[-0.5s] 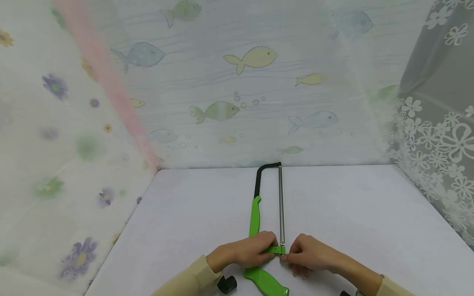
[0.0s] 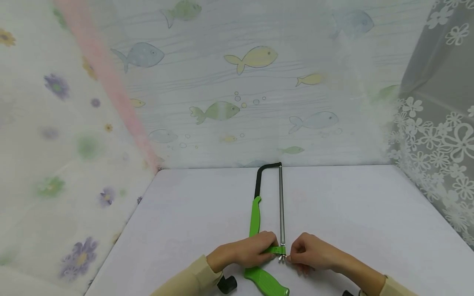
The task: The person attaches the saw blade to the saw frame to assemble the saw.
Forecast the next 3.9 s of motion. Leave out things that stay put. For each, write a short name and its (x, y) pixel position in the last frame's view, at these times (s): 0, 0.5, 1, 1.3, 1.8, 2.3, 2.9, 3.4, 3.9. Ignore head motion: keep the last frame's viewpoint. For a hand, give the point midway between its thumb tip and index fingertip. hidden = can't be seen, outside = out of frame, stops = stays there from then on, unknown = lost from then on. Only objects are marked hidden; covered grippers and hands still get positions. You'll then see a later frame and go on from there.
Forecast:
small metal wing nut: (282, 259) (282, 260) (277, 254) (277, 254) (278, 254) (278, 254) (278, 254) (277, 252) (276, 250)
left hand: (274, 253) (274, 253) (270, 248) (270, 248) (270, 248) (270, 248) (270, 249) (268, 245) (268, 245)
right hand: (290, 263) (287, 265) (277, 261) (276, 260) (279, 259) (283, 258) (281, 261) (275, 253) (276, 252)

